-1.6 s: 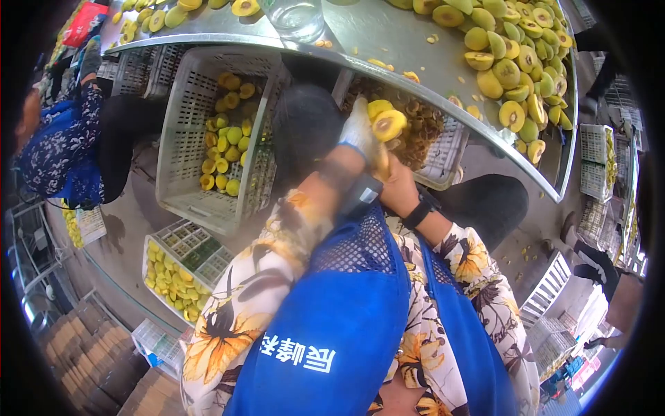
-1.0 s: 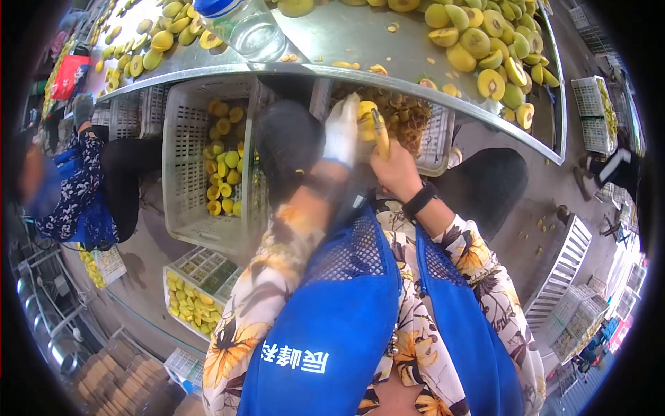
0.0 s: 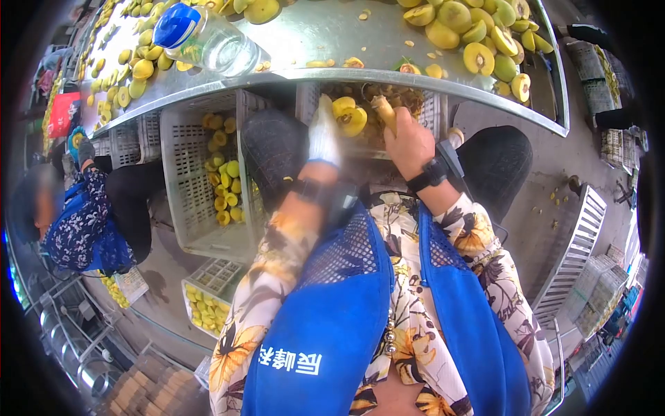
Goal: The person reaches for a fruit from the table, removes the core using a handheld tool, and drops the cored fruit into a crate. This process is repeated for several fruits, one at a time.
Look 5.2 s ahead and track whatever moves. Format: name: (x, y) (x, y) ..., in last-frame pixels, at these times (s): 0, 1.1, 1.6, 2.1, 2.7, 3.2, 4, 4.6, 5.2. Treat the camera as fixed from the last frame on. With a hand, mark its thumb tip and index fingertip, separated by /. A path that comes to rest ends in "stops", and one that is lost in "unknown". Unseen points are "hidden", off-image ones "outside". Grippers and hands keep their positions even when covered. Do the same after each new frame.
wooden-handled coring tool: (383, 109) (365, 131) (355, 142) (359, 146) (364, 131) (359, 136) (371, 142) (369, 111) (467, 113)
pair of yellow peach halves: (349, 116) (355, 115) (355, 120) (351, 116) (358, 112) (356, 115) (347, 112) (324, 122) hidden
left hand: (327, 97)/(347, 105) (331, 90)/(356, 101) (331, 96)/(351, 106) (317, 98)/(352, 103) (333, 91)/(359, 102) (331, 94)/(354, 100) (316, 96)/(350, 101) (316, 119)/(310, 95) (438, 32)/(434, 14)
right hand: (379, 131)/(397, 119) (362, 149)/(374, 146) (359, 165)/(361, 157) (367, 163)/(369, 156) (357, 152)/(359, 156) (361, 161)/(361, 158) (375, 166)/(371, 164) (387, 124)/(391, 104) (461, 134)/(470, 125)

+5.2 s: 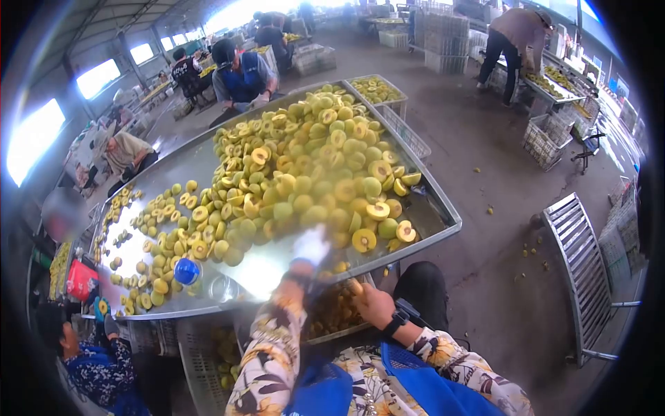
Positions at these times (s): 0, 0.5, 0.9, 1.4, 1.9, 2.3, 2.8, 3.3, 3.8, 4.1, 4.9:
wooden-handled coring tool: (353, 285) (354, 281) (355, 268) (318, 277) (320, 305) (315, 314) (315, 323) (315, 317) (340, 289) (300, 286) (275, 300)
yellow peach half: hidden hidden (333, 272) (310, 297) (307, 293) (305, 303) (310, 306) (218, 321) hidden hidden hidden
left hand: (326, 242)/(320, 231) (327, 237)/(317, 227) (333, 283)/(329, 266) (299, 291)/(302, 287) (295, 289)/(299, 285) (288, 287)/(301, 287) (296, 290)/(305, 294) (213, 307)/(210, 306) (256, 224)/(271, 228) (238, 220)/(251, 222) (268, 248)/(260, 250)
right hand: (354, 299)/(360, 290) (351, 295)/(360, 289) (347, 270)/(349, 275) (317, 293)/(325, 279) (326, 320)/(333, 313) (325, 328)/(328, 321) (314, 338)/(313, 336) (319, 325)/(319, 319) (331, 304)/(333, 296) (290, 308)/(292, 292) (256, 317)/(263, 315)

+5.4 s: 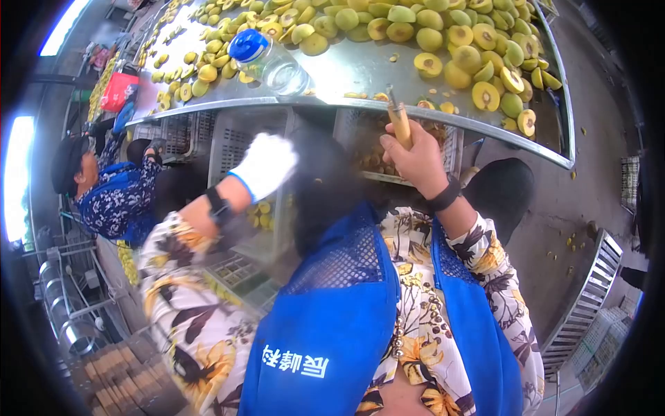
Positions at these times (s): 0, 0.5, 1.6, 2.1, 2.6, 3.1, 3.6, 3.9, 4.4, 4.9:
wooden-handled coring tool: (399, 122) (479, 113) (408, 125) (404, 142) (394, 153) (396, 158) (414, 158) (460, 146) (517, 157) (444, 127)
yellow peach half: (428, 64) (428, 64) (385, 121) (400, 119) (392, 129) (397, 132) hidden hidden hidden hidden
yellow peach half: (485, 97) (485, 97) (485, 97) (485, 97) (485, 97) (485, 97) (485, 97) (485, 97) (494, 104) (423, 116)
left hand: (290, 166)/(286, 162) (432, 80)/(420, 54) (372, 106)/(387, 108) (385, 103)/(398, 106) (381, 100)/(398, 110) (391, 102)/(405, 120) (273, 99)/(266, 101) (429, 87)/(425, 67) (492, 119)/(494, 92) (414, 110)/(418, 99)
right hand: (385, 140)/(390, 131) (461, 123)/(466, 121) (404, 141)/(416, 130) (406, 163)/(415, 160) (391, 168)/(397, 160) (390, 182)/(386, 177) (412, 170)/(420, 168) (452, 157)/(455, 158) (501, 158)/(501, 154) (428, 129)/(427, 132)

